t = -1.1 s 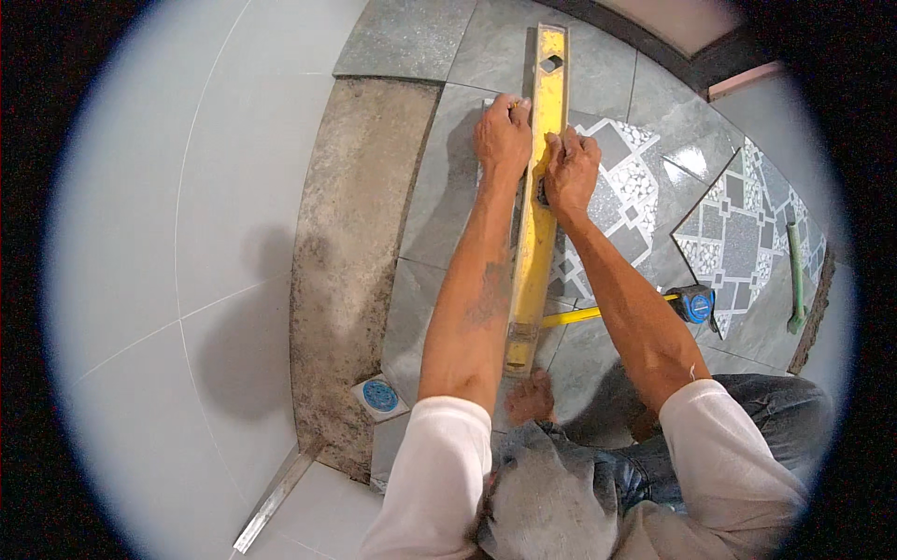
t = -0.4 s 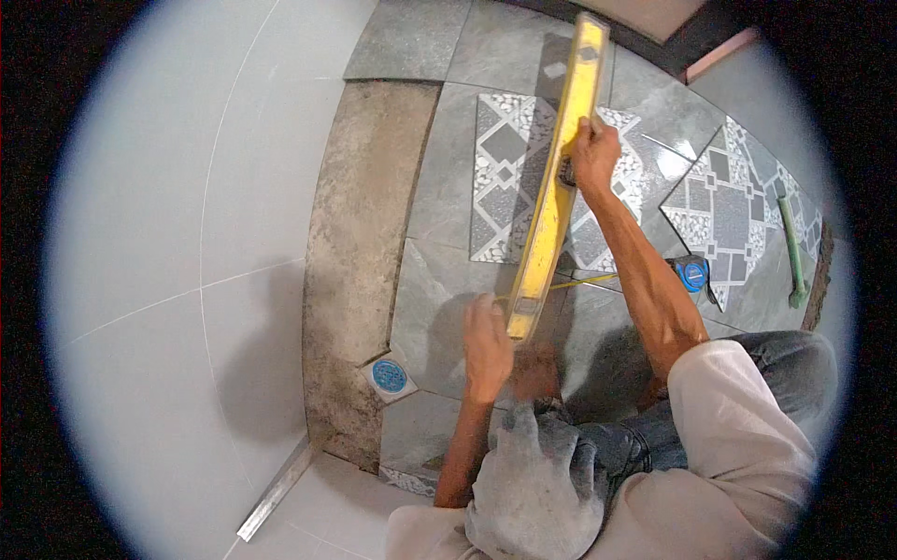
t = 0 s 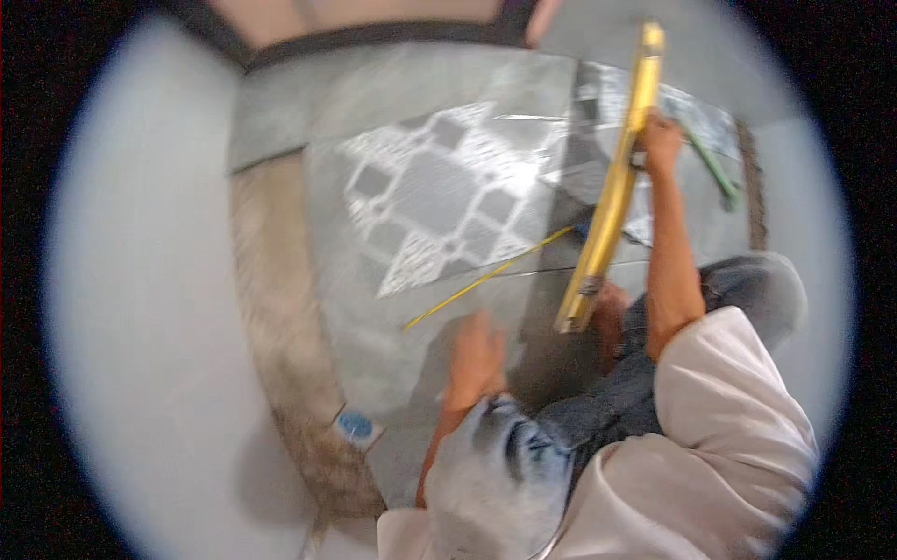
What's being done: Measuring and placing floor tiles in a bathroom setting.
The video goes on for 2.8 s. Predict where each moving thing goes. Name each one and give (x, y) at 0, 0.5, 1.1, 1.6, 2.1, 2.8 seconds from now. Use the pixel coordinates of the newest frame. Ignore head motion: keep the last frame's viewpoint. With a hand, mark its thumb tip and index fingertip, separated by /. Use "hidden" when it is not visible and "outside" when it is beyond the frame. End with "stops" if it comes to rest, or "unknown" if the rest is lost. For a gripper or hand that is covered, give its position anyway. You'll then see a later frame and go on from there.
yellow spirit level: (622, 175) (656, 204) (652, 199) (640, 218) stops
grey and white patterned tile: (437, 193) (437, 193) (437, 193) (426, 202) (431, 201) (417, 197)
left hand: (489, 332)/(477, 321) (441, 330)/(431, 324) (395, 326)/(389, 327) (433, 263)/(430, 274) (441, 258)/(452, 263) (456, 269)/(454, 268)
right hand: (635, 112)/(630, 118) (671, 158)/(669, 157) (618, 123)/(630, 114) (448, 118)/(449, 96) (453, 96)/(456, 93) (444, 79)/(460, 80)

